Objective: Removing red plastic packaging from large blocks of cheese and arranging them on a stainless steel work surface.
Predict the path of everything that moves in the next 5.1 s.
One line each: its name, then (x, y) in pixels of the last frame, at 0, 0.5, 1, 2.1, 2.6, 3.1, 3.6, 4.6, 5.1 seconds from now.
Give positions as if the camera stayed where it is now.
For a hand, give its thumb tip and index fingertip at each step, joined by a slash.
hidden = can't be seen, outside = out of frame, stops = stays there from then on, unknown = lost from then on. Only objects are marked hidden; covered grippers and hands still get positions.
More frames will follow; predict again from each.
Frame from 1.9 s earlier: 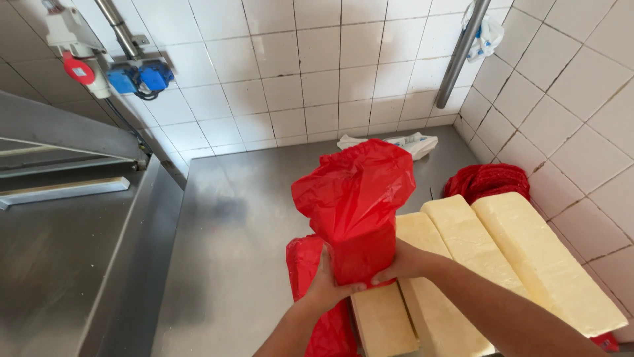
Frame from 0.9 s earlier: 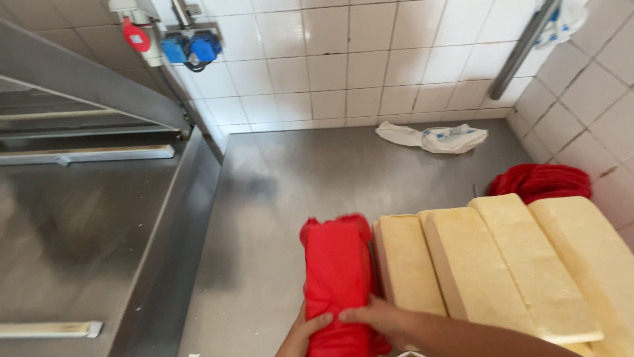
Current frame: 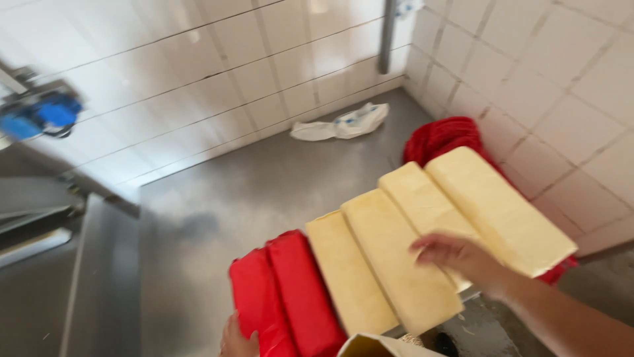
red plastic bag: hidden (500, 194) (517, 210) (611, 232) (591, 231) (384, 341) outside (309, 328) (307, 304)
pale yellow cheese block: (399, 260) (399, 260) (399, 260) (399, 260) (399, 260) (399, 260) (393, 254) (381, 257) (380, 258)
right hand: (425, 258)/(414, 250) (519, 228)/(518, 221) (547, 185)/(539, 191) outside/(616, 192) (613, 214)/(598, 215) (522, 275)/(509, 302) (452, 291)/(425, 296) (391, 313)/(394, 310) (399, 294)/(407, 268)

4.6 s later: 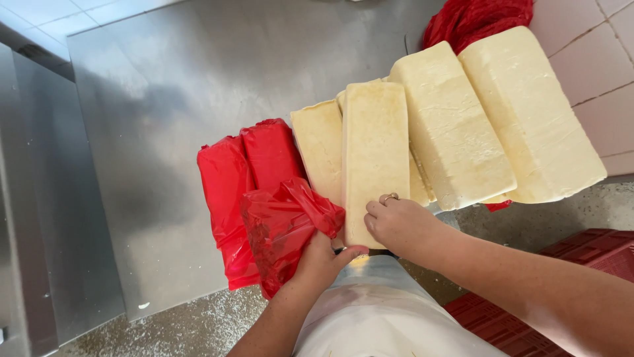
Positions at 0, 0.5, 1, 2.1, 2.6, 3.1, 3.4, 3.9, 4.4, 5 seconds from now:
red plastic bag: (285, 230) (286, 209) (253, 123) (316, 56) (315, 53) (282, 51) (238, 82) (236, 100) (281, 99) (425, 88)
pale yellow cheese block: (376, 164) (380, 169) (384, 156) (419, 122) (420, 119) (377, 125) (303, 163) (288, 182) (357, 261) hidden
left hand: (358, 252)/(339, 218) (353, 201)/(355, 183) (342, 108)/(327, 120) (425, 36)/(390, 44) (417, 29)/(385, 43) (315, 71)/(307, 48) (202, 123)/(226, 101) (191, 153)/(209, 128) (291, 184)/(289, 116) (386, 168)/(366, 145)
right hand: (376, 223)/(379, 220) (394, 211)/(406, 181) (509, 160)/(441, 111) (395, 178)/(404, 148) (394, 178)/(403, 157) (408, 203)/(400, 196) (438, 278)/(443, 265) (417, 221)/(410, 203) (416, 154)/(421, 103) (461, 136)/(486, 123)

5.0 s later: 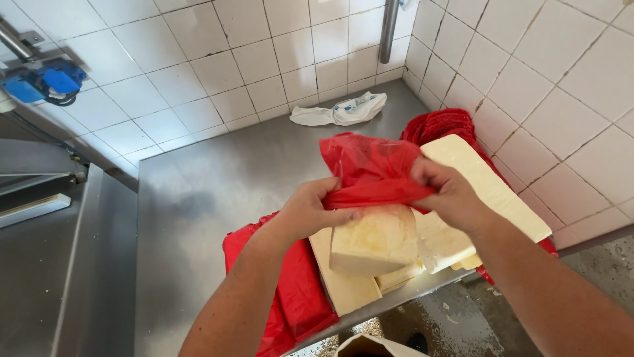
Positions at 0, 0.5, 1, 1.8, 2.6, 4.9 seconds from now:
red plastic bag: (374, 171) (377, 206) (375, 231) (378, 199) (343, 249) (204, 308)
left hand: (355, 219)/(343, 207) (335, 244)/(323, 238) (347, 270)/(339, 214) (351, 246)/(337, 198) (323, 264)/(315, 240) unknown
right hand: (408, 200)/(421, 190) (400, 254)/(411, 254) (389, 266)/(398, 238) (387, 211)/(390, 178) (345, 280)/(341, 261) (502, 236)/(496, 230)

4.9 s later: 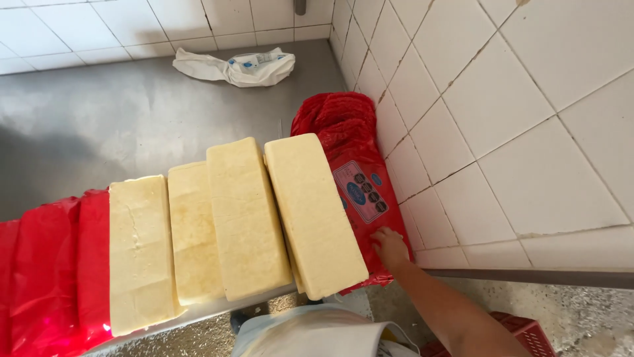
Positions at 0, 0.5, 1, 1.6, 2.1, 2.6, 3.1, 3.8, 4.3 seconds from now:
red plastic bag: (367, 203) (366, 210) (377, 219) (335, 256) (362, 249) (102, 353) outside (7, 323) (28, 304)
right hand: (373, 245)/(371, 236) (380, 212)/(379, 211) (429, 171)/(417, 167) (361, 241)/(365, 223) (392, 279)/(413, 282) (280, 265)/(258, 257) (257, 298)/(276, 286) (281, 184)/(287, 190) (274, 185)/(277, 182)

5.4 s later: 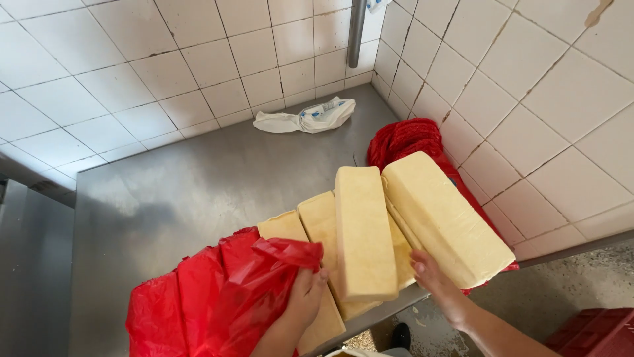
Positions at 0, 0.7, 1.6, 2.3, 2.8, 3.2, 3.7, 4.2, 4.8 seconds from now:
red plastic bag: (260, 293) (257, 206) (233, 180) (339, 181) (355, 178) (347, 166) (364, 173) (345, 189) (237, 286)
pale yellow cheese block: (365, 233) (343, 199) (284, 217) (366, 246) (373, 245) (373, 245) hidden hidden hidden
left hand: (325, 268)/(321, 250) (326, 177)/(307, 156) (236, 199)/(242, 183) (352, 245)/(341, 204) (327, 223)/(307, 209) (331, 248)/(319, 225) (354, 200)/(312, 170) (336, 231)/(296, 185) (241, 312)/(234, 282)
right hand: (417, 264)/(410, 252) (399, 173)/(367, 167) (389, 319)/(387, 313) (385, 164)/(384, 144) (382, 214)/(388, 194) (371, 245)/(371, 241) (350, 207)/(344, 162) (351, 236)/(341, 208) (289, 322)/(279, 291)

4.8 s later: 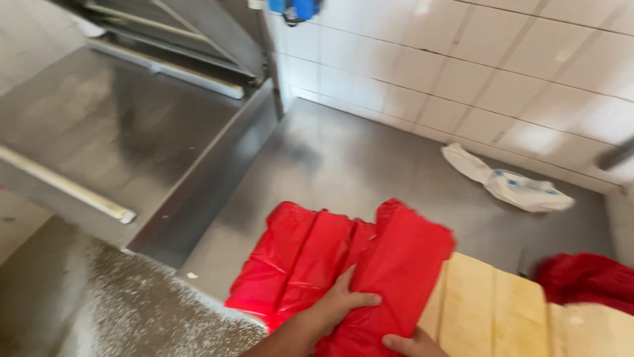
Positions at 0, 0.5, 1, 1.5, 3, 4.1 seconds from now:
red plastic bag: (394, 278) (199, 261) (236, 242) (255, 241) stops
left hand: (380, 299)/(376, 268) (201, 254)/(207, 254) (226, 243)/(228, 234) (370, 310)/(365, 286) outside outside
right hand: (385, 336)/(385, 301) (221, 306)/(221, 288) unknown

